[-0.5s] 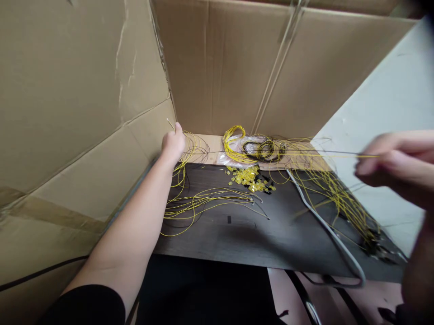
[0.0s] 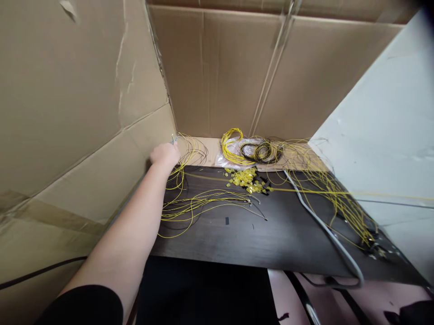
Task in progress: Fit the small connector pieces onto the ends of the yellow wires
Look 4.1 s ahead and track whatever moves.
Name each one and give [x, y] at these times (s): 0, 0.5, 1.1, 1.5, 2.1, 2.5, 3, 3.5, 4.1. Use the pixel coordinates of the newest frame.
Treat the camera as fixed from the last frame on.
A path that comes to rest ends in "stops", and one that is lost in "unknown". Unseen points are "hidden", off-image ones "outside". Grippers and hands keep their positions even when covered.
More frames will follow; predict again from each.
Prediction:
yellow and black wire pair: [260, 182] [235, 237] [223, 151] [193, 176] [191, 187] [191, 186] [192, 187] [193, 186] [189, 184]

